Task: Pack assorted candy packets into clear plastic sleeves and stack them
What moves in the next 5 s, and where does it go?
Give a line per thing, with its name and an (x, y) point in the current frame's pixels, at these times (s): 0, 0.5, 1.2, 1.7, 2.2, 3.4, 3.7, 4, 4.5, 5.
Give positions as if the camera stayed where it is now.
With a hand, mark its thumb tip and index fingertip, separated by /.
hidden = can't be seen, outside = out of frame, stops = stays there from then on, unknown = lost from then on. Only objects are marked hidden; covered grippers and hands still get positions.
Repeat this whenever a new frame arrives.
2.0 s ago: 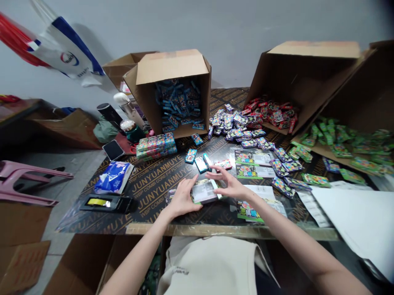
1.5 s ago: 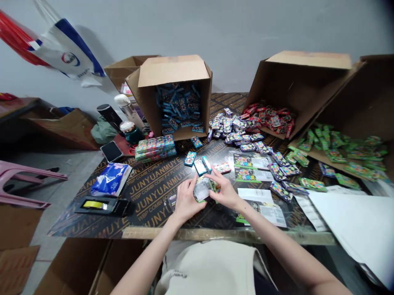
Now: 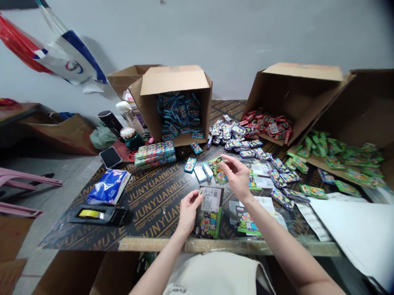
clear printed sleeve filled with candy: (209, 211) (211, 212) (211, 213) (213, 213) (215, 213) (219, 215) (219, 213) (219, 213) (217, 215) (214, 217)
green candy packet: (219, 169) (210, 184) (211, 189) hidden hidden hidden hidden hidden hidden hidden
left hand: (203, 196)/(204, 193) (204, 196)/(204, 194) (200, 186)/(204, 190) (206, 188)/(204, 181) (213, 188)/(212, 190) (216, 198)/(222, 196) (217, 196)/(222, 195) (217, 195)/(218, 196) (215, 196)/(216, 197) (212, 198)/(212, 201)
right hand: (219, 167)/(217, 159) (212, 181)/(206, 179) (220, 186)/(221, 178) (223, 185)/(226, 176) (227, 188)/(222, 188) (261, 194)/(256, 188) (259, 196)/(257, 198) (259, 196)/(258, 196) (255, 187)/(256, 189) (213, 193)/(218, 194)

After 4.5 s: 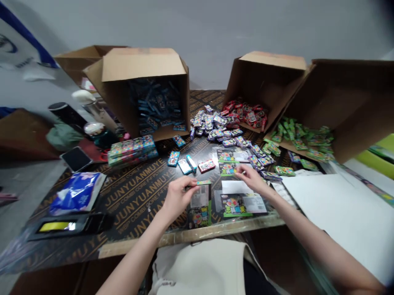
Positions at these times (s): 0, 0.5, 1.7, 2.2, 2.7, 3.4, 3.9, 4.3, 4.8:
clear printed sleeve filled with candy: (199, 205) (197, 207) (159, 200) (195, 196) (196, 206) (196, 207) (195, 208) (197, 204) (134, 144)
left hand: (197, 188)/(198, 188) (194, 190)/(194, 192) (173, 208)/(177, 194) (188, 183)/(190, 174) (195, 187)/(198, 185) (194, 189)/(193, 189) (196, 188)/(191, 188) (196, 198)/(193, 190) (138, 146)/(139, 136)
right hand: (236, 174)/(236, 175) (194, 185)/(200, 185) (245, 181)/(243, 183) (235, 174)/(236, 173) (207, 180)/(211, 171) (197, 177)/(195, 166) (194, 185)/(183, 174) (196, 176)/(196, 173) (222, 170)/(221, 167)

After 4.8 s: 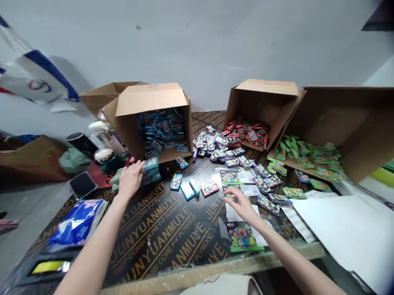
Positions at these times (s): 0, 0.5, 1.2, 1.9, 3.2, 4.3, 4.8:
clear sleeve with green printed card: (240, 193) (240, 193) (196, 225) (185, 242) (202, 237) (203, 245) (179, 227)
left hand: (144, 172)/(145, 162) (170, 201)/(168, 188) (193, 230)/(205, 214) (186, 232)/(197, 228) (191, 223)/(197, 219) (195, 238)/(198, 234) (152, 220)/(152, 220)
right hand: (228, 196)/(227, 192) (239, 182)/(229, 176) (201, 209)/(201, 192) (198, 214)/(200, 192) (209, 205)/(202, 208) (213, 233)/(206, 227) (200, 217)/(195, 202)

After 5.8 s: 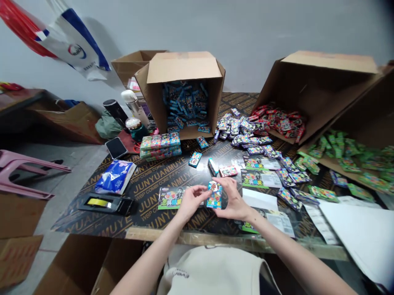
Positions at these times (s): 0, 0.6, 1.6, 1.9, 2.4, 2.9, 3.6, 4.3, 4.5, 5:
clear sleeve with green printed card: (180, 197) (184, 198) (195, 198) (192, 201) stops
white sticker sheet: (260, 200) (260, 200) (260, 200) (256, 200) (265, 199) (258, 192) (256, 183) (259, 188) (262, 193) (269, 217)
left hand: (210, 195)/(206, 189) (192, 210)/(195, 181) (201, 208)/(201, 182) (239, 202)/(236, 187) (263, 205)/(255, 202) (251, 201)/(245, 185) (240, 189)/(234, 175) (244, 197)/(238, 187) (243, 193)/(238, 185) (243, 198)/(236, 197)
right hand: (218, 206)/(214, 180) (212, 213)/(209, 183) (237, 199)/(238, 184) (268, 197)/(270, 198) (276, 208)/(276, 208) (270, 200)/(269, 187) (265, 197)/(265, 182) (263, 202)/(259, 188) (265, 197)/(261, 190) (265, 204)/(266, 203)

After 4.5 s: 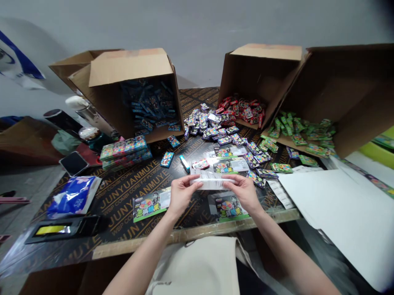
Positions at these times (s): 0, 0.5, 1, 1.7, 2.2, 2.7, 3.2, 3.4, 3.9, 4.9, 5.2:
clear sleeve with green printed card: (154, 204) (154, 204) (154, 204) (154, 204) (154, 204) (153, 201) (137, 207) (137, 207) (137, 207) (149, 200) (154, 199)
blue candy packet: (185, 164) (185, 164) (185, 164) (185, 164) (185, 164) (185, 164) (174, 173) (178, 185) (172, 190) (183, 191) (183, 189)
white sticker sheet: (211, 180) (214, 202) (215, 205) (202, 188) (220, 191) (208, 187) stops
left hand: (203, 184)/(200, 177) (204, 188)/(199, 190) (208, 195)/(206, 198) (194, 182)/(194, 185) (214, 186)/(214, 188) (180, 210)/(179, 182) (166, 180)/(170, 180) (174, 180)/(174, 185) (175, 193)/(176, 196) (164, 209)/(163, 179) (171, 208)/(162, 176)
right hand: (224, 184)/(222, 178) (223, 190)/(226, 189) (219, 194)/(219, 194) (229, 194)/(231, 184) (239, 189)/(243, 189) (207, 181)/(204, 162) (175, 187)/(171, 158) (179, 202)/(179, 166) (181, 184)/(181, 165) (189, 202)/(182, 177) (189, 200)/(182, 177)

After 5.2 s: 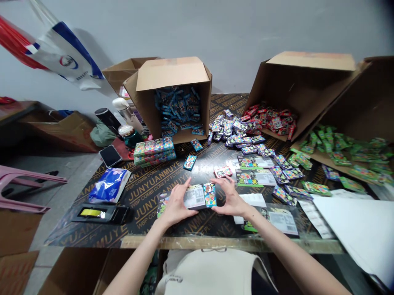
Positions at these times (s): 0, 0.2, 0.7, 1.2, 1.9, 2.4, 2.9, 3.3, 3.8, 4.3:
clear sleeve with green printed card: (182, 200) (185, 201) (189, 193) (185, 192) (185, 193) (188, 200) (181, 202) (186, 201) (183, 206) (192, 201)
red candy packet: (223, 172) (223, 172) (223, 172) (217, 173) (224, 174) (232, 174) stops
purple candy packet: hidden hidden hidden hidden hidden (220, 145) (206, 191) (214, 189) (212, 194) (216, 197)
left hand: (196, 212)/(191, 179) (199, 213)/(196, 180) (201, 201)/(195, 173) (199, 201)/(194, 176) (204, 190)/(201, 178) (203, 199)/(200, 185) (204, 185)/(205, 189) (206, 199)/(200, 184) (208, 197)/(206, 187) (198, 213)/(197, 183)
right hand: (215, 207)/(211, 182) (216, 208)/(211, 181) (213, 198)/(214, 179) (216, 180)/(219, 160) (224, 173)/(223, 161) (223, 152)/(222, 143) (212, 203)/(207, 176) (218, 201)/(213, 180) (219, 203)/(217, 178) (218, 212)/(216, 181)

